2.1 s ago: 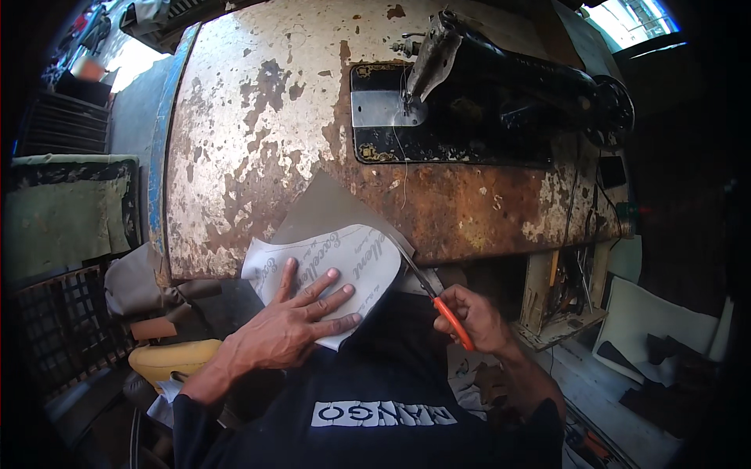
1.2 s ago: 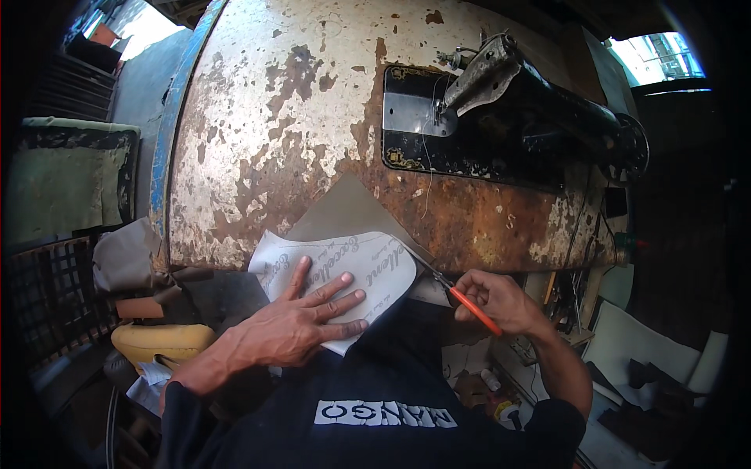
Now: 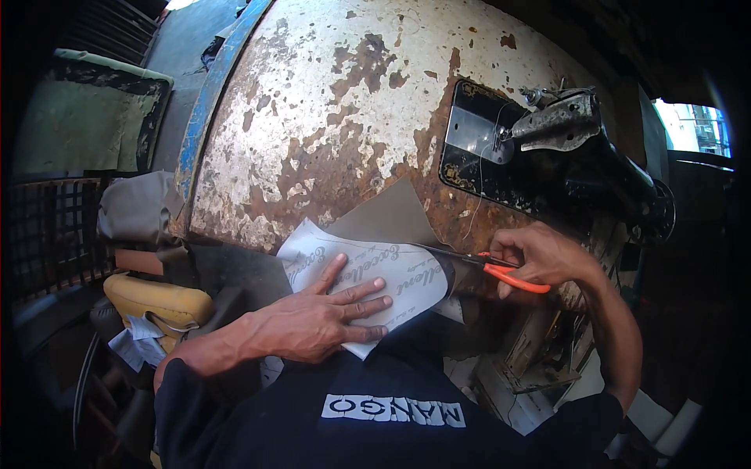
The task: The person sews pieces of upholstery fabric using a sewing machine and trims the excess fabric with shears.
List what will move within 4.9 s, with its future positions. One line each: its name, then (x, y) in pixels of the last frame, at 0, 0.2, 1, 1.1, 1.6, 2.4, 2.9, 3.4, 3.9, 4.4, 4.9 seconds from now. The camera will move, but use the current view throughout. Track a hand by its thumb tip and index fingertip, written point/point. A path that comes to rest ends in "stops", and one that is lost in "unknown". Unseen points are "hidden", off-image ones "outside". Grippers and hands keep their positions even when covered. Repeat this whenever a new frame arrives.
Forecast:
orange-handled shears: (486, 265) (487, 258) (467, 253) (465, 253) (454, 260) (437, 267) (420, 275) (405, 281) (407, 278) (397, 260) (546, 272)
curved fabric template with white printed backing: (369, 278) (369, 278) (365, 276) (367, 276) (368, 276) (361, 274) (351, 276) (345, 276) (340, 270) (338, 267) (356, 215)
long grey-brown upholstery fabric strip: (388, 219) (389, 220) (387, 220) (389, 220) (390, 219) (390, 222) (383, 223) (389, 223) (392, 216) (430, 269) (463, 319)
small grey-brown fabric offcut: hidden hidden hidden hidden hidden hidden hidden hidden hidden (413, 201) (571, 241)
right hand: (495, 295)/(508, 262) (498, 287)/(508, 253) (478, 285)/(492, 250) (480, 286)/(486, 251) (463, 296)/(475, 258) (446, 301)/(458, 260) (425, 312)/(450, 271) (407, 315)/(429, 274) (404, 310)/(426, 283) (401, 284)/(427, 267) (535, 272)/(550, 286)

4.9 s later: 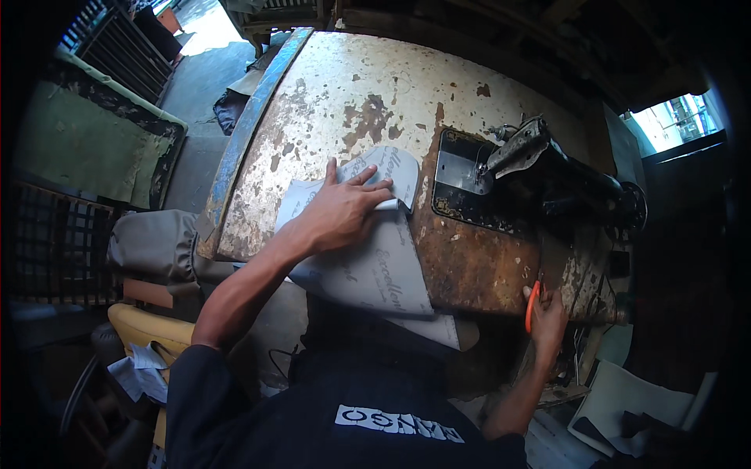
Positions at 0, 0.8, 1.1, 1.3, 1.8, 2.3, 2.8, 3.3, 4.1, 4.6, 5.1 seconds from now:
orange-handled shears: (537, 287) (541, 282) (545, 268) stops
curved fabric template with white printed backing: (364, 246) (372, 165) (370, 150) (383, 165) (375, 186) (421, 183) (395, 185) (394, 189) (381, 187) stops
long grey-brown upholstery fabric strip: (464, 332) (347, 261) (353, 260) (386, 307) (369, 302) (471, 323) (452, 336) (450, 337) (432, 175) (454, 211) (462, 224)
left hand: (366, 210)/(389, 193) (385, 77)/(390, 40) (352, 173)/(350, 138) (377, 250)/(371, 210) (379, 106)/(378, 91) (381, 95)/(380, 92) (323, 57)/(301, 49) (317, 54)/(308, 52) (309, 40)/(298, 35) (312, 43)/(303, 41) (307, 47)/(301, 47)
right hand: (527, 290)/(543, 301) (529, 291)/(547, 296) (530, 279)/(549, 267) (450, 263)/(478, 239) (423, 264)/(439, 251) (500, 286)/(517, 261) (492, 304)/(494, 292) (496, 298)/(493, 295) (481, 303)/(482, 304) (492, 298)/(493, 303) (488, 303)/(488, 309)

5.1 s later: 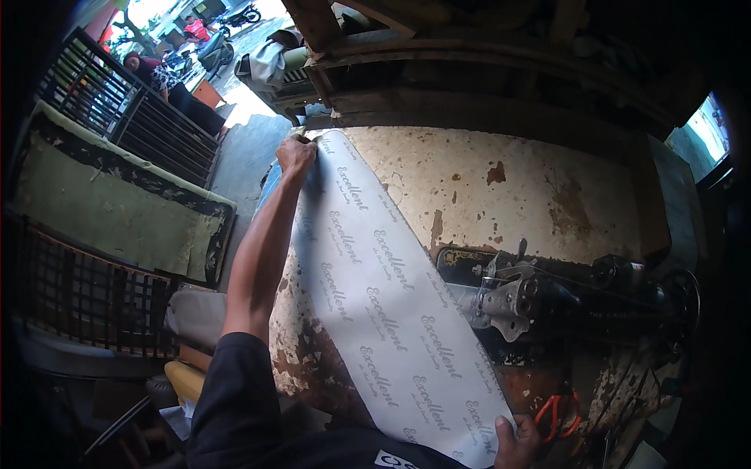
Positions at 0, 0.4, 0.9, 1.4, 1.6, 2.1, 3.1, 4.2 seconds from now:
curved fabric template with white printed backing: (387, 311) (390, 309) (391, 308) (389, 306) (388, 298) (387, 295) (390, 293) (390, 321)
long grey-brown upholstery fabric strip: (475, 344) (481, 356) (487, 366) (489, 366) (493, 384) (471, 333) (485, 348) hidden
left hand: (311, 144)/(307, 143) (311, 144)/(308, 142) (312, 141)/(303, 139) (311, 141)/(304, 140) (311, 142)/(305, 141) (311, 141)/(305, 142) (306, 141)/(297, 140) (304, 133)/(295, 133)
right hand: (498, 421)/(500, 424) (498, 422)/(501, 423) (501, 423)/(502, 425) (500, 423)/(503, 425) (493, 431)/(496, 425) (499, 432)/(502, 423) (496, 427)/(502, 422) (500, 437)/(509, 432)

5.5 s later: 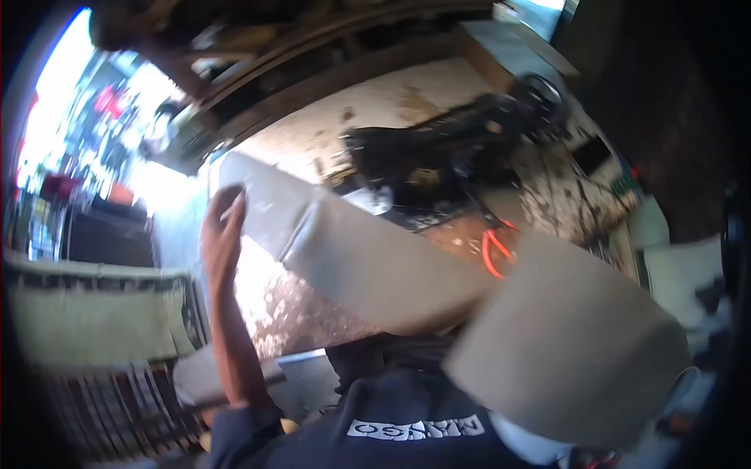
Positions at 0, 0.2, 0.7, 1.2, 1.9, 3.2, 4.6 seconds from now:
curved fabric template with white printed backing: (569, 346) (649, 285) (586, 280) stops
long grey-brown upholstery fabric strip: (364, 258) (343, 247) (315, 243) (308, 262) (322, 265) (265, 331) (310, 308)
left hand: (236, 222)/(230, 212) (254, 198)/(220, 198) (193, 191)/(183, 193) (252, 221)/(247, 221) (268, 227)/(261, 221) (183, 308)/(182, 294) (232, 294)/(231, 296)
right hand: (556, 345)/(551, 320) (663, 273)/(668, 258) (466, 251)/(469, 225) (336, 240)/(340, 206) (291, 229)/(302, 187) (315, 301)/(311, 274) (376, 251)/(380, 234)

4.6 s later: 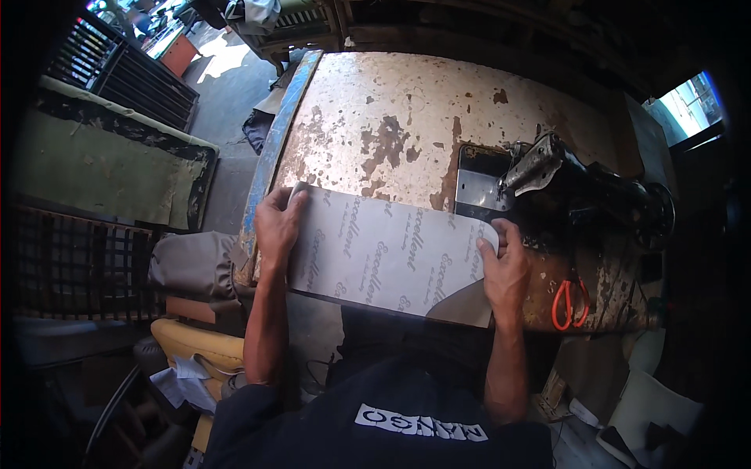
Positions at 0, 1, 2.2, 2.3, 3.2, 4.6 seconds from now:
left hand: (303, 193)/(297, 193) (300, 205)/(285, 195) (364, 252)/(360, 216) (361, 249)/(356, 215) (348, 244)/(343, 214) (345, 240)/(335, 207)

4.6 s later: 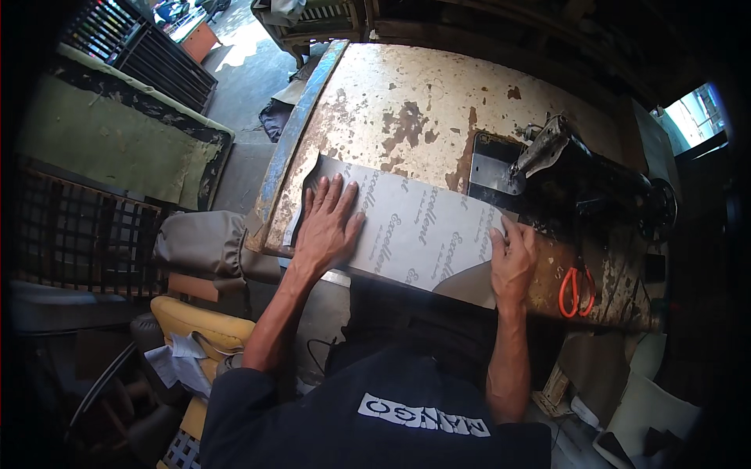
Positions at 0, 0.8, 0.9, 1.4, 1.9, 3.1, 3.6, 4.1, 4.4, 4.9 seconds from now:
orange-handled shears: (576, 273) (587, 299) (573, 273) (490, 318) (437, 313) (432, 320) (430, 316) (426, 319) (427, 316) (424, 306)
long grey-brown upholstery fabric strip: (405, 232) (403, 228) (398, 226) (373, 228) (376, 232) (385, 235) (390, 237) (387, 243) (386, 246) (388, 251)
left hand: (359, 216)/(351, 184) (445, 255)/(465, 230) (434, 238)/(450, 211) (400, 229)/(394, 197) (403, 236)/(398, 201) (408, 247)/(399, 212) (412, 242)/(403, 217) (409, 239)/(403, 204) (410, 244)/(405, 208) (408, 258)/(406, 221)
right hand: (496, 232)/(504, 220) (559, 264)/(569, 249) (576, 287)/(588, 271) (481, 344)/(497, 326) (422, 331)/(433, 325) (412, 335)/(426, 331) (409, 326)/(420, 325) (404, 325)/(415, 327) (406, 322)/(415, 326) (412, 310)/(409, 316)

